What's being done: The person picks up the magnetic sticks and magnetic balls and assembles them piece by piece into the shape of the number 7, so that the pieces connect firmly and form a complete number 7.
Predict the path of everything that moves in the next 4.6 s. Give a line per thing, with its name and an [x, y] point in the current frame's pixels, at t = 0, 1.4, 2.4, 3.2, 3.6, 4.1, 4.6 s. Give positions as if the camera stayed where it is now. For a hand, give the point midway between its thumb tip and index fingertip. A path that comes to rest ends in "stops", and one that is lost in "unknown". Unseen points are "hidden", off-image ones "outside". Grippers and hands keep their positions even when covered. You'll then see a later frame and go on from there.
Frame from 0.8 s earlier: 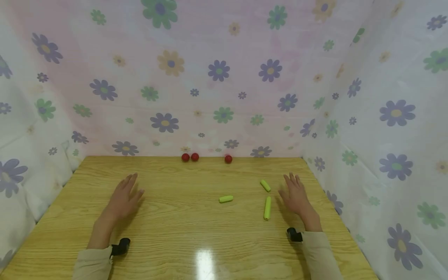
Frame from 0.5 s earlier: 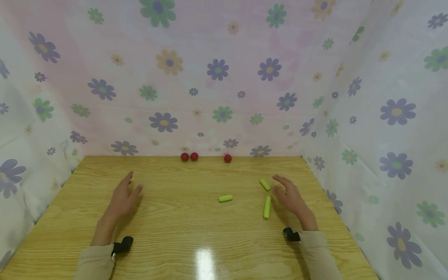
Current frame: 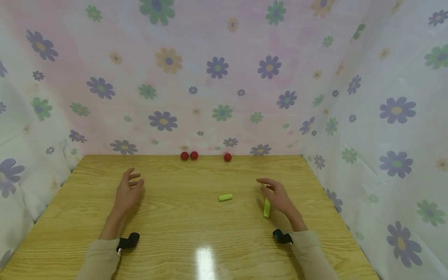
red magnetic ball: [184, 156] [184, 156] [184, 156] [185, 156] [184, 158] [182, 163] [185, 168]
left hand: [141, 173] [161, 169] [181, 155] [191, 154] [189, 158] [187, 163] [190, 167]
right hand: [263, 184] [234, 196] [230, 198] [230, 199] [230, 199] [231, 196] [234, 193]

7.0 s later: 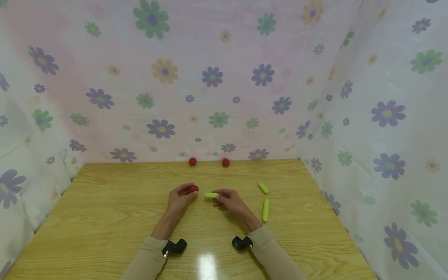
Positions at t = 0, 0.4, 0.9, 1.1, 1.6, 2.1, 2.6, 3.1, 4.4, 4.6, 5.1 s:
short yellow-green magnetic stick: [211, 195] [211, 196] [211, 192] [211, 192] [210, 191] [209, 190] [207, 190] [206, 190] [204, 188] [202, 187] [200, 187]

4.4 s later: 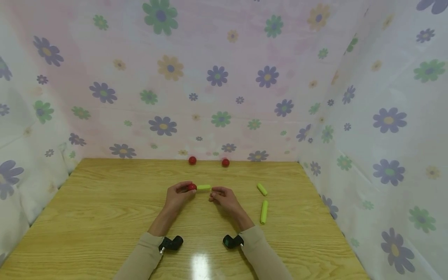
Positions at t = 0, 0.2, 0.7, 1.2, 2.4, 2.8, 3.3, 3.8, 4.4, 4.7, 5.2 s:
right hand: [216, 192] [217, 193] [219, 195] [223, 194] [236, 175] [235, 170] [234, 167] [229, 162] [229, 163] [228, 166] [226, 168]

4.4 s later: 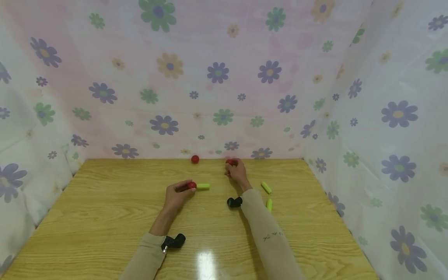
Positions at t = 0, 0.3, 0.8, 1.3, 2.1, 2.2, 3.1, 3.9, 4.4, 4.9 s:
red magnetic ball: [229, 163] [228, 164] [227, 168] [226, 172] [225, 177] [224, 178] [218, 181] stops
right hand: [232, 162] [231, 164] [229, 167] [229, 173] [228, 176] [227, 177] [222, 180] stops

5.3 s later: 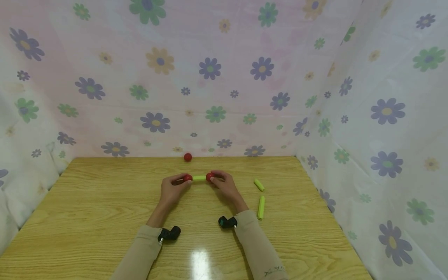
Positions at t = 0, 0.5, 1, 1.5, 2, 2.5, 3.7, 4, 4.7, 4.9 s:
right hand: [215, 176] [216, 175] [217, 177] [220, 177] [225, 182] [245, 194] [271, 203] [269, 202] [260, 202] [257, 203]

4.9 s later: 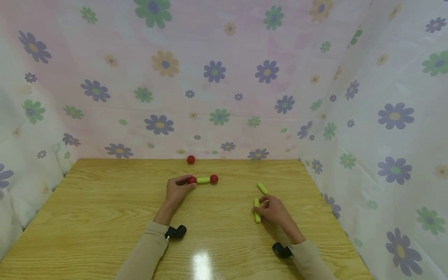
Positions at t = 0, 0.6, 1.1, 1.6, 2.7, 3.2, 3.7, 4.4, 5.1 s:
long yellow-green magnetic stick: [257, 211] [242, 209] [229, 212] [218, 209] [213, 197] [212, 193] stops
right hand: [260, 207] [246, 205] [234, 207] [224, 204] [218, 193] [218, 190] [217, 189] unknown

